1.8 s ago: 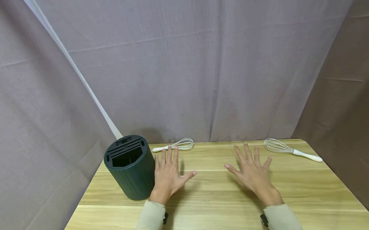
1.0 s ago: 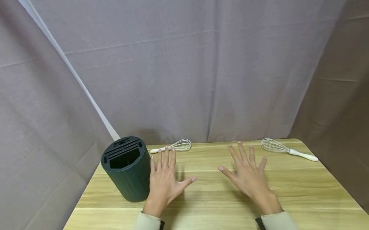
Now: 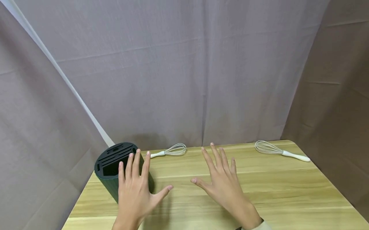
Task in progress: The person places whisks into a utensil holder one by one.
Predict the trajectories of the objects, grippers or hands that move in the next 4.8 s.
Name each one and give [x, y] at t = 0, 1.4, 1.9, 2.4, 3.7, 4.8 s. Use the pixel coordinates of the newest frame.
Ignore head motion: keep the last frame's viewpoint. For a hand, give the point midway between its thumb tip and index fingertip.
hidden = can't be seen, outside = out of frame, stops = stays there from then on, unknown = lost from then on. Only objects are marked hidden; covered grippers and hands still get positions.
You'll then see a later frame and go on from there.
dark green utensil holder: [117, 174] [125, 176] [125, 176] [128, 176] [154, 170] [177, 166]
left hand: [166, 167] [104, 165] [106, 165] [111, 163] [138, 155] [163, 150]
right hand: [203, 163] [151, 176] [148, 177] [151, 175] [174, 169] [196, 164]

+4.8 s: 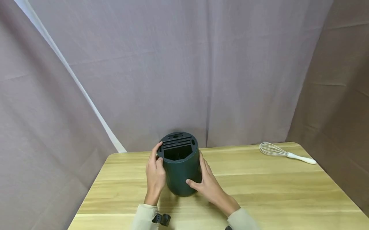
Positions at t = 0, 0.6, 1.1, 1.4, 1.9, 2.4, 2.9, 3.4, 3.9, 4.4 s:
dark green utensil holder: [180, 165] [194, 163] [198, 163] [204, 162] [209, 161] [211, 160] [213, 160] stops
left hand: [167, 149] [181, 146] [185, 146] [192, 145] [197, 143] [200, 142] [204, 143] [205, 142] [204, 142] [197, 141]
right hand: [199, 164] [212, 163] [217, 162] [222, 162] [226, 161] [229, 160] [241, 145] [230, 140] stops

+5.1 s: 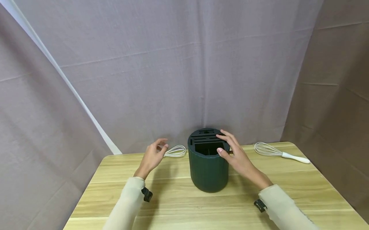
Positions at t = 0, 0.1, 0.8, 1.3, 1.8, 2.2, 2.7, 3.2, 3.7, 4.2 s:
left hand: [175, 142] [175, 143] [173, 151] [173, 156] [173, 158] [173, 158] [172, 157] [175, 152] [177, 148] [176, 146]

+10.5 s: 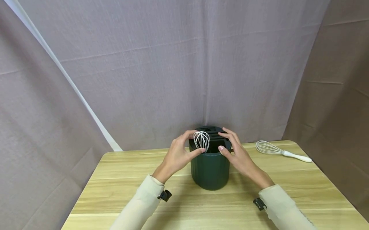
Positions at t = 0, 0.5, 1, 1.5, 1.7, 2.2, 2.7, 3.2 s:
dark green utensil holder: [210, 158] [210, 158] [209, 159] [210, 159] [207, 159] [200, 160] stops
left hand: [208, 141] [206, 140] [206, 140] [205, 142] [203, 143] [195, 143] [199, 141] [199, 142]
right hand: [224, 139] [225, 140] [225, 139] [226, 148] [223, 149] [215, 149] [217, 151] [227, 151]

